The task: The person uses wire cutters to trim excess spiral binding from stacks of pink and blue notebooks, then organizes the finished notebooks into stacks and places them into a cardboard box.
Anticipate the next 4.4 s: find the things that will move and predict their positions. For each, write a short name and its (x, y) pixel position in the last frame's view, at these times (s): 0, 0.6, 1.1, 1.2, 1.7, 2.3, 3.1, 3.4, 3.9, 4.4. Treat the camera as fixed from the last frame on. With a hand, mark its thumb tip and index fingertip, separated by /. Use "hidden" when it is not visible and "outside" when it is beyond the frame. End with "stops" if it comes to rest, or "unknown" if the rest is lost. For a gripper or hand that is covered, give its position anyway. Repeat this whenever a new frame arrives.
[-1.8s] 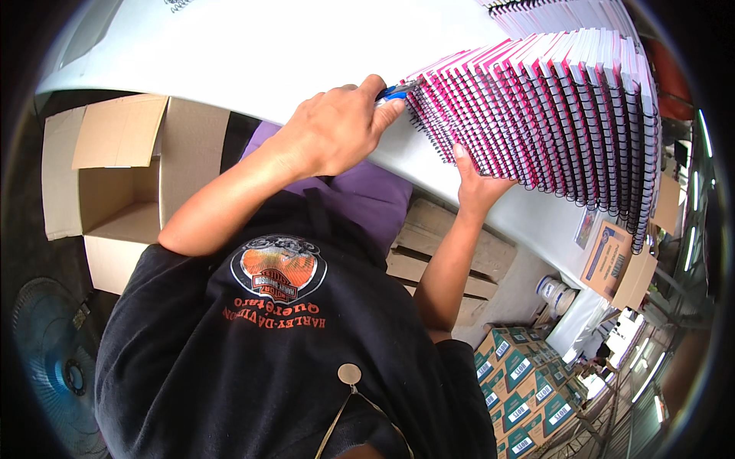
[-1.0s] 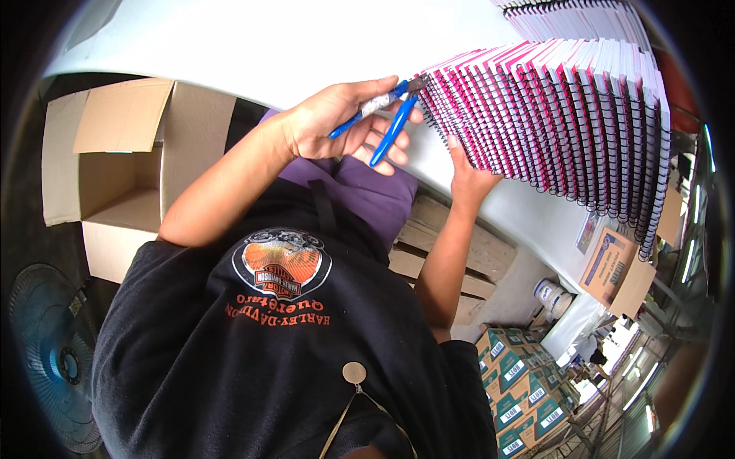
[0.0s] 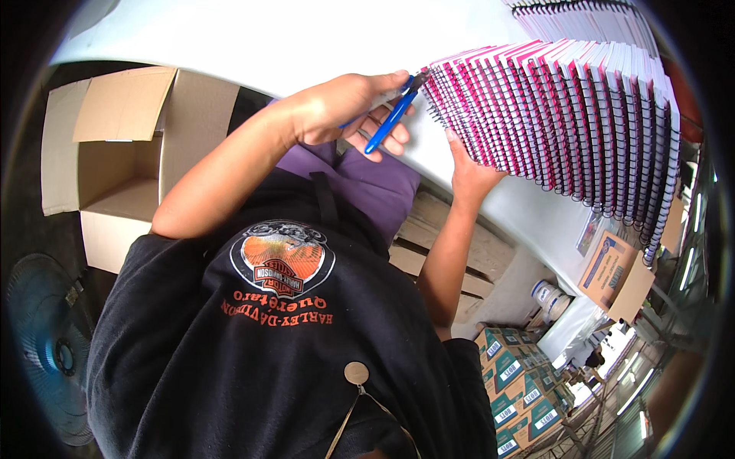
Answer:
blue-handled wire cutters: (395, 109) (389, 102) (363, 124) (391, 103) (397, 105) (389, 68) outside stops
stack of pink spiral notebooks: (554, 123) (544, 116) (543, 113) (542, 114) (543, 112) (542, 110) (545, 115) (549, 116) (541, 124) (525, 108)
left hand: (407, 73)/(409, 114) (396, 67)/(405, 114) (401, 86)/(380, 99) (394, 72)/(390, 111) (385, 64)/(402, 112) (359, 62)/(359, 38) (417, 118)/(414, 105) (397, 99)/(401, 84) unknown
right hand: (446, 127)/(489, 114) (441, 133)/(471, 120) (434, 134)/(472, 116) (435, 137)/(470, 117) (434, 135)/(473, 118) (430, 142)/(467, 122) (436, 138)/(463, 122) (436, 142)/(458, 129) (442, 148)/(465, 136) (450, 162)/(471, 140)

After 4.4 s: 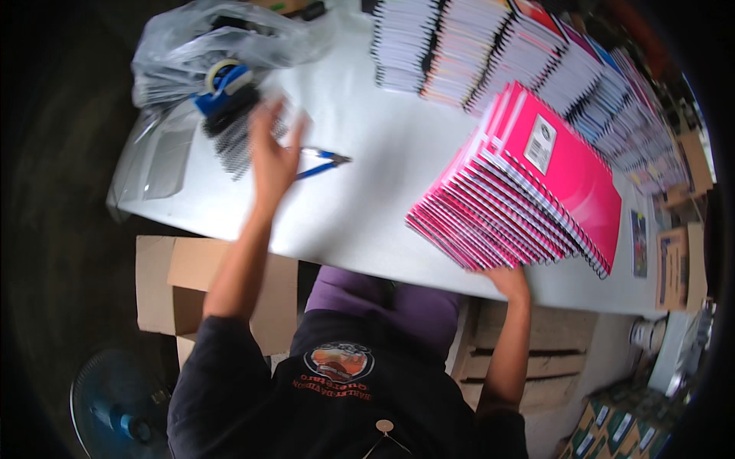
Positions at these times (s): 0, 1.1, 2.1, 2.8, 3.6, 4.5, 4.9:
stack of pink spiral notebooks: (517, 189) (384, 92) (329, 36) (329, 30) (330, 27) (363, 26) (369, 27)
left hand: (309, 122)/(289, 103) (324, 186)/(303, 146) (350, 92)/(337, 72) (304, 47)/(334, 46) (317, 48)/(337, 45) outside (268, 170)/(255, 146)
right hand: (473, 270)/(486, 243) (378, 169)/(408, 130) (355, 116)/(362, 99) (353, 115)/(355, 107) (326, 113)/(330, 106) (352, 177)/(348, 168) (358, 172)/(355, 162)

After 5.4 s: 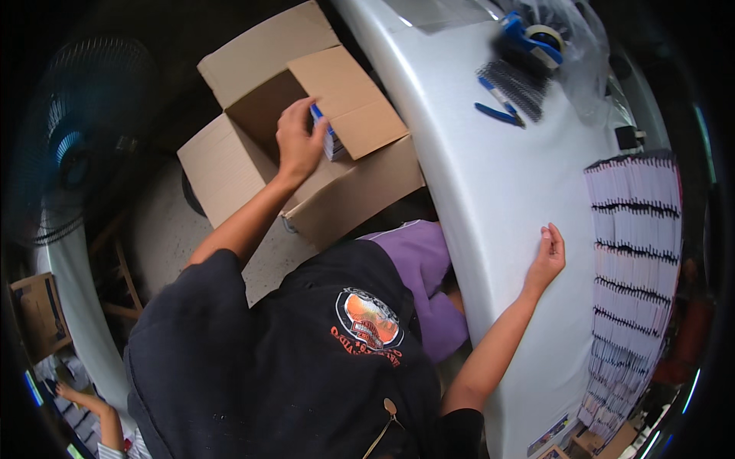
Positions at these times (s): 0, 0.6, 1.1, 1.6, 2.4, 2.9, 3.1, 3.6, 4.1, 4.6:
stack of unbound blue notebooks: (328, 135) (329, 134) (331, 137) (328, 133) (327, 133) (328, 137) (329, 135) (347, 115) (326, 128) (334, 118)
left hand: (330, 122)/(323, 104) (323, 101)/(334, 107) (329, 89)/(349, 95) (319, 90)/(333, 101) (307, 88)/(322, 93) (319, 106)/(321, 109) (325, 112)/(323, 114) (321, 112)/(312, 130) (320, 104)/(324, 100) (327, 107)/(333, 110)
right hand: (547, 234)/(549, 225) (538, 234)/(544, 225) (528, 232)/(535, 222) (523, 232)/(532, 221) (531, 236)/(538, 225) (415, 200)/(418, 180) (345, 191)/(353, 166) (363, 110)/(372, 106) (365, 101)/(359, 98) (359, 108)/(342, 107)

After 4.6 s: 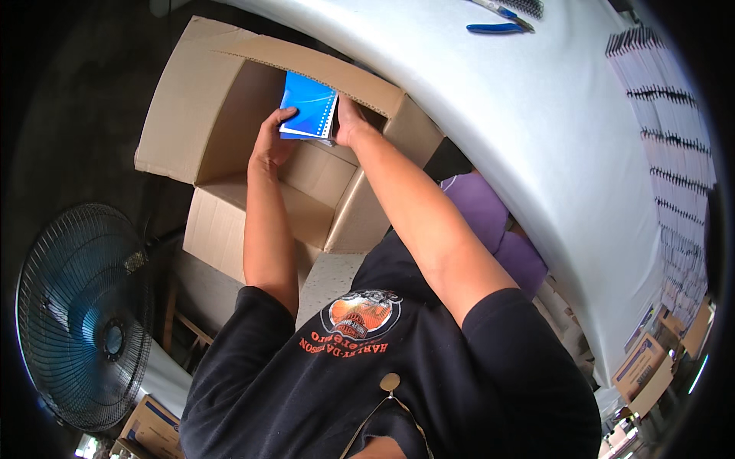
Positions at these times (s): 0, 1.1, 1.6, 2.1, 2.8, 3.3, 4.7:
stack of unbound blue notebooks: (310, 110) (262, 146) (631, 130) (651, 121) (651, 129) stops
small blue notebook: hidden (379, 116) (379, 116) (379, 116) (379, 116) (322, 133) (602, 219)
open cardboard box: (285, 143) (316, 153) stops
left hand: (294, 109)/(304, 105) (199, 214)/(237, 143) (655, 148)/(633, 129) (682, 149)/(627, 118) (231, 143)/(223, 144) (308, 103)/(322, 111) (595, 209)/(614, 192)
right hand: (330, 84)/(311, 93) (343, 143)/(354, 141) (630, 160)/(613, 146) (681, 180)/(663, 151) (624, 235)/(635, 214) (594, 219)/(616, 203) (612, 246)/(620, 228)

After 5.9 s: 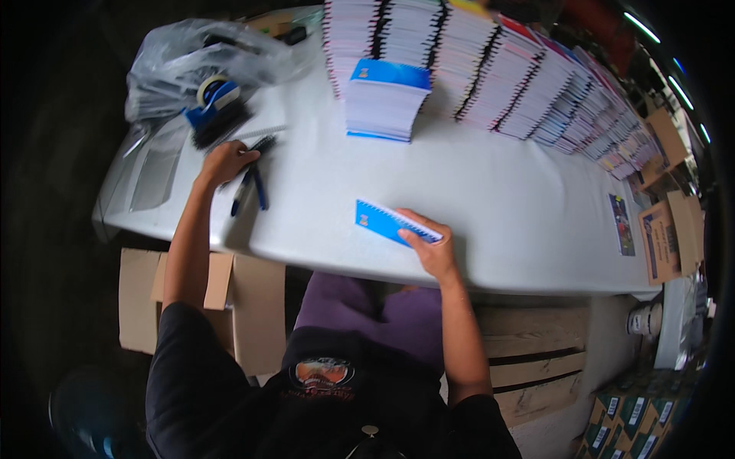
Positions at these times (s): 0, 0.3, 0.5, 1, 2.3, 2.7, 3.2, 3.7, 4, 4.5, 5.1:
small blue notebook: (394, 224) (391, 224) (391, 224) (393, 223) (391, 218) (386, 241) (383, 251) (359, 235) (374, 236) (339, 217) (427, 207)
black spiral coil: hidden hidden hidden hidden (340, 188) (337, 199) (350, 215) (357, 219) (379, 228) (345, 211) (403, 214)
bunch of black spiral coils: (253, 151) (246, 159) (251, 151) (255, 143) (258, 169) stops
left hand: (252, 151)/(243, 147) (254, 153)/(245, 151) (257, 150)/(251, 143) (254, 153)/(245, 156) (354, 203)/(355, 185) (364, 279)/(358, 218) (372, 307)/(369, 236) (376, 323)/(393, 260) (387, 319)/(397, 261) (407, 261)/(419, 250) (391, 114)/(400, 102)
right hand: (400, 231)/(397, 212) (400, 230)/(397, 211) (401, 230)/(398, 210) (400, 231)/(397, 211) (400, 227)/(396, 211) (396, 247)/(395, 231) (396, 264)/(391, 244) (384, 265)/(403, 230) (383, 255)/(418, 213) (394, 249)/(421, 205) (471, 222)/(457, 191)

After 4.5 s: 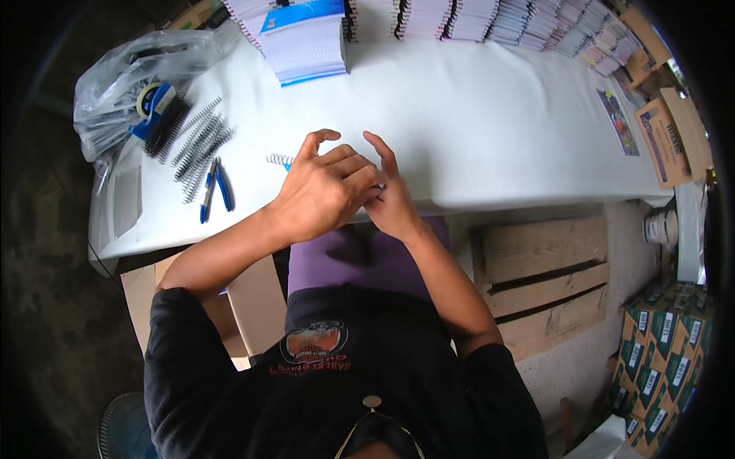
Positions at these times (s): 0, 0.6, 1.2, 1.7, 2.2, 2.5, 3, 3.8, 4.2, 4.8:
small blue notebook: (292, 168) (382, 132) stops
small blue notebook: hidden (329, 21) (347, 174) (351, 165) (352, 165) (351, 168) (351, 167) (346, 171) (341, 177) (339, 179)
black spiral coil: (283, 160) (330, 145) stops
black spiral coil: hidden hidden (202, 126) (227, 122) (270, 173) (258, 190) (292, 155) (271, 158) (274, 156) (282, 168)
left hand: (368, 194)/(376, 178) (314, 48)/(321, 34) (210, 124)/(199, 126) (232, 123)/(233, 124) (296, 140)/(287, 175) (299, 139)/(280, 170) (295, 157)/(289, 166) (298, 164)/(303, 143) (292, 170)/(303, 154) (300, 161)/(295, 142)
right hand: (357, 185)/(370, 130) (427, 133)/(410, 106) (359, 179)/(352, 163) (363, 171)/(353, 152) (363, 173)/(357, 155) (362, 175)/(355, 158) (364, 174)/(357, 153) (361, 179)/(350, 162) (354, 183)/(340, 165) (355, 187)/(342, 169)

